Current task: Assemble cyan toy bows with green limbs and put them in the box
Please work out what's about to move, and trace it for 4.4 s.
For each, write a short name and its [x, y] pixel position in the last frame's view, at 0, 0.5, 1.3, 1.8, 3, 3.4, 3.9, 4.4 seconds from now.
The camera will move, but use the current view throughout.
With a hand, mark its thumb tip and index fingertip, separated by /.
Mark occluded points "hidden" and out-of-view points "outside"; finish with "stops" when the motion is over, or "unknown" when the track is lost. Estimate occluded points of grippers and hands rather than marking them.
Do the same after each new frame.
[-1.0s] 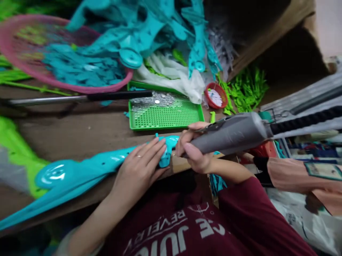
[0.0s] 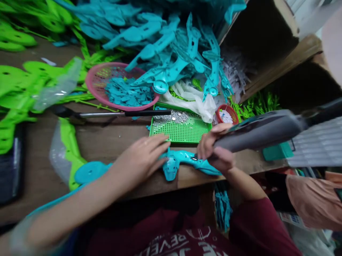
grey electric screwdriver: [254, 133] [258, 119] [221, 94] [218, 97] [211, 93] stops
small cyan cover plate: hidden hidden hidden hidden hidden [175, 168] [186, 151] [186, 150]
left hand: [170, 154]/[175, 142] [144, 140]/[150, 142] [163, 103]/[167, 108] [176, 144]/[176, 150] [174, 176]/[178, 171] [170, 195]/[178, 181] [188, 156]/[185, 157] [188, 151]/[183, 154]
right hand: [209, 149]/[209, 130] [228, 126]/[232, 116] [199, 100]/[200, 101] [197, 101]/[200, 99] [190, 104]/[192, 100] [195, 103]/[196, 98] stops

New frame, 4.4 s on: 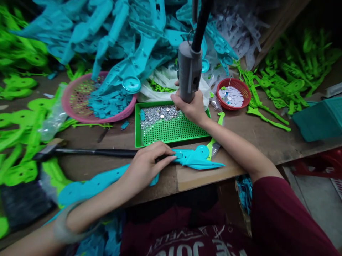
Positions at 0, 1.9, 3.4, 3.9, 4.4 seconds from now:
grey electric screwdriver: [189, 70] [173, 143] [149, 105] [109, 138] [162, 158]
left hand: [176, 156]/[174, 159] [176, 178]/[182, 165] [183, 173]/[190, 161] [185, 175]/[190, 165] [183, 176]/[189, 181]
right hand: [167, 94]/[176, 87] [153, 157]/[150, 135] [131, 133]/[133, 121] [128, 153]/[113, 127] [133, 171]/[142, 159]

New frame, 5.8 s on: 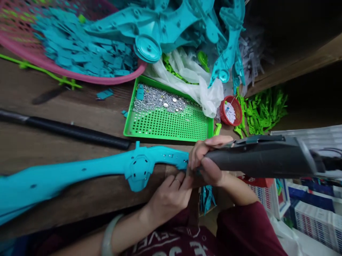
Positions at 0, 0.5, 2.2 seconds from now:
grey electric screwdriver: [259, 157] [264, 100] [261, 166]
left hand: [188, 185]/[190, 179] [196, 181]/[200, 171] [199, 186]/[200, 180]
right hand: [197, 160]/[204, 143] [191, 127]/[198, 106] [215, 170]/[217, 153]

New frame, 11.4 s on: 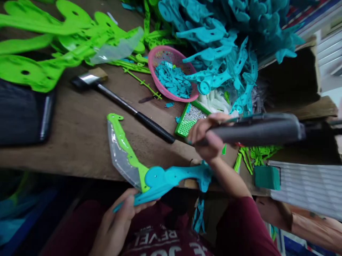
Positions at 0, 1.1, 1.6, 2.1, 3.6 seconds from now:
grey electric screwdriver: hidden hidden hidden [297, 164] [282, 158]
cyan toy bow with green limbs: [202, 175] [191, 177] [203, 183] [209, 178] [204, 184]
left hand: [134, 192]/[146, 190] [135, 193]/[149, 198] [139, 196]/[139, 210] [196, 187]/[192, 169] [209, 212]/[209, 204]

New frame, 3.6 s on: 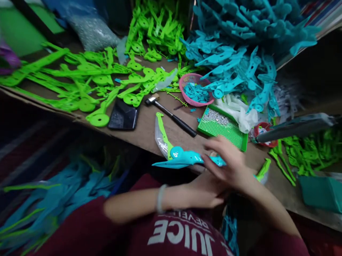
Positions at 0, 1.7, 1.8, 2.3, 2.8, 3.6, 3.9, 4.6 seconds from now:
cyan toy bow with green limbs: [216, 163] [216, 168] [215, 168] [204, 169] [197, 160] [217, 167] stops
hammer with black grip: [170, 115] [170, 115] [170, 115] [170, 115] [170, 115] [188, 101] [173, 118] [182, 138]
left hand: [226, 196]/[226, 190] [171, 161]/[172, 170] [169, 162]/[170, 172] [170, 162]/[172, 176] [175, 163]/[171, 180] [209, 166]/[214, 156] [209, 167]/[214, 158] [207, 167]/[211, 163]
right hand: [188, 151]/[185, 146] [148, 132]/[157, 130] [148, 132]/[156, 130] [158, 132]/[162, 128] [152, 145]/[151, 136] [179, 106]/[176, 91] [176, 127]/[167, 114] [185, 141]/[176, 128]

